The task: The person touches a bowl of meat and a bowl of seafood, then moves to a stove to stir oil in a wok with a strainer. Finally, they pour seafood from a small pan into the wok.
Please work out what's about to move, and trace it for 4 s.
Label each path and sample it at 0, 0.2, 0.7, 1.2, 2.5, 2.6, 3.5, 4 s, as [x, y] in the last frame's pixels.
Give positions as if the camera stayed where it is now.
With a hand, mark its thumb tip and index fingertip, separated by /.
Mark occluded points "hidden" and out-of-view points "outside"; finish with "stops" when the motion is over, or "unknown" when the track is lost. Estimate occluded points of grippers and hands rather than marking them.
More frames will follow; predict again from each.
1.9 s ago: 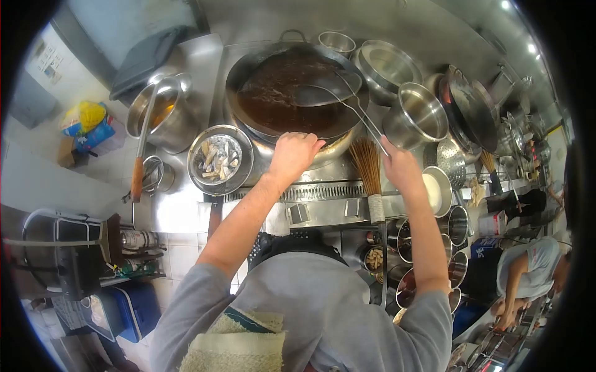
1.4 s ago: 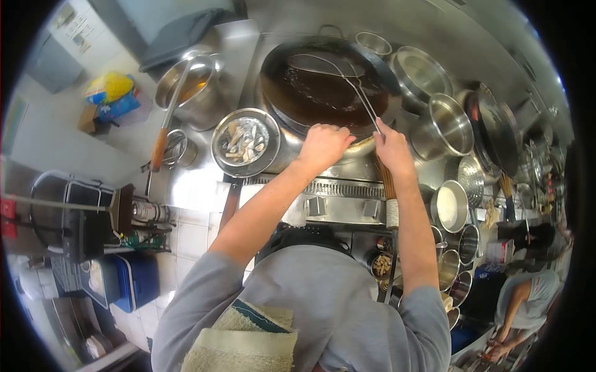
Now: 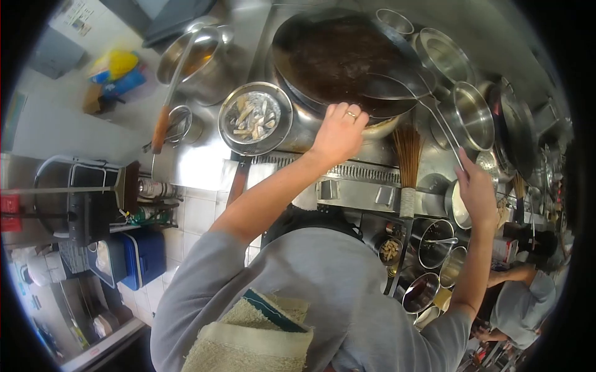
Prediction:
long-handled wire mesh strainer: [402, 88] [395, 70] [360, 33] [364, 72] [381, 40] [376, 36] [414, 99] [433, 95]
left hand: [357, 132]/[363, 122] [357, 132]/[363, 122] [357, 132]/[363, 122] [366, 140]/[366, 117] [368, 126]/[361, 124] [368, 125]/[362, 124] [358, 136]/[365, 117] [356, 138]/[365, 117]
right hand: [459, 169]/[461, 150] [439, 145]/[442, 128] [399, 107]/[403, 95] [415, 158]/[418, 140] [403, 125]/[407, 114] [396, 120]/[400, 110] [434, 188]/[437, 172] [442, 176]/[445, 161]

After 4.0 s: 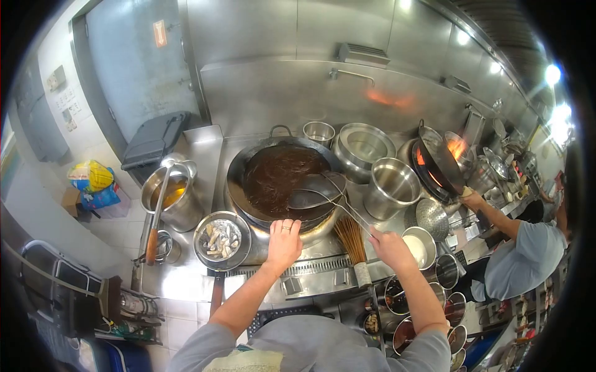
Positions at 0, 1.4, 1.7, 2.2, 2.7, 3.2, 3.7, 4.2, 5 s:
long-handled wire mesh strainer: [321, 193] hidden hidden hidden hidden hidden [318, 216] [305, 192] [287, 164]
left hand: [297, 239]/[299, 222] outside outside outside outside outside [348, 349]/[346, 346] [302, 291]/[303, 293] [302, 253]/[299, 229]
right hand: [371, 240]/[371, 228] outside outside outside outside outside [350, 345]/[348, 341] [342, 250]/[344, 235] [329, 225]/[330, 209]

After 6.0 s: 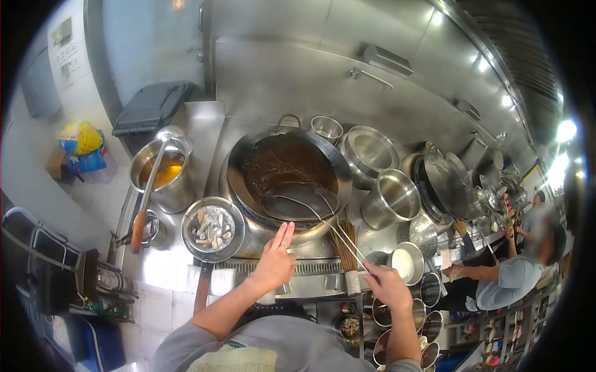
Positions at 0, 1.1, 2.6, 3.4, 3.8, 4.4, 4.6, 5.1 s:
long-handled wire mesh strainer: [307, 205] [303, 162] [338, 193] [299, 178] [307, 204] [337, 205] [331, 193] [305, 165]
left hand: [293, 268]/[289, 263] [297, 266]/[291, 262] [303, 236]/[298, 230] [300, 241]/[296, 233] [301, 246]/[297, 228] [299, 251]/[296, 224] stops
right hand: [365, 277]/[367, 263] [331, 225]/[333, 212] [373, 252]/[373, 240] [331, 242]/[332, 229] [354, 271]/[354, 257] [382, 269]/[382, 255] [367, 259]/[368, 245] [332, 233]/[334, 221]

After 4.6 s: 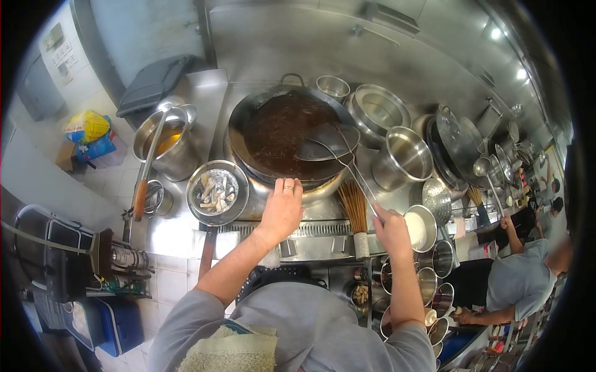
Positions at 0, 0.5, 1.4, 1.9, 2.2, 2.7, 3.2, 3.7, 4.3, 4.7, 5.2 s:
long-handled wire mesh strainer: [332, 146] [304, 119] [304, 158] [333, 160] [327, 143] [301, 122] [293, 135] [310, 159] [334, 149] [316, 131] [296, 122]
right hand: [374, 219]/[375, 204] [336, 190]/[339, 178] [356, 235]/[358, 219] [387, 235]/[389, 220] [371, 215]/[373, 201] [339, 190]/[342, 177] [337, 204]/[339, 190] [365, 234]/[365, 218] [381, 221]/[383, 206] [352, 199]/[354, 186] [333, 190]/[335, 177]

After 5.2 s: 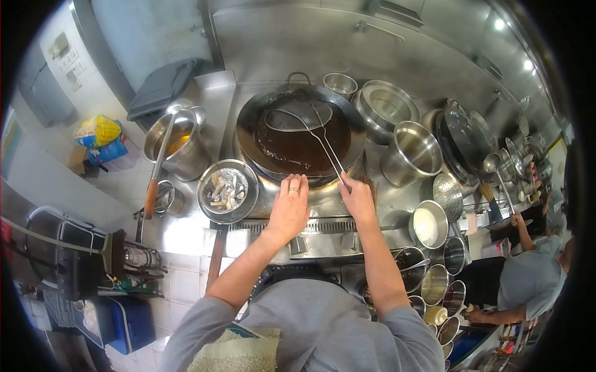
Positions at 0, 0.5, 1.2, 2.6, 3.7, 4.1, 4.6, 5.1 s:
long-handled wire mesh strainer: [302, 119] [312, 150] [332, 147] [300, 143] [330, 126] [303, 117] [309, 140] [325, 157]
right hand: [340, 185]/[343, 173] [362, 220]/[365, 206] [381, 226]/[383, 212] [347, 218]/[352, 203] [371, 192]/[372, 179] [342, 183]/[344, 172] [359, 209]/[360, 197] [391, 225]/[390, 211]

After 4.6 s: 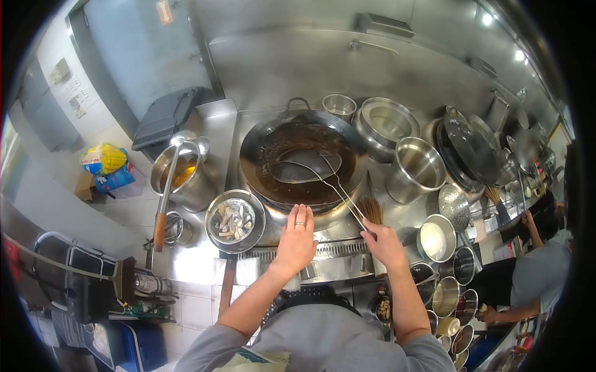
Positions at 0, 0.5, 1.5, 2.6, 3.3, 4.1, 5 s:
long-handled wire mesh strainer: [311, 169] [328, 185] [307, 150] [333, 186] [326, 161] [302, 162] [340, 186]
right hand: [364, 233]/[365, 221] [396, 247]/[395, 232] [348, 212]/[350, 200] [402, 251]/[402, 235] [371, 226]/[373, 212] [350, 226]/[352, 212] [412, 249]/[412, 233]

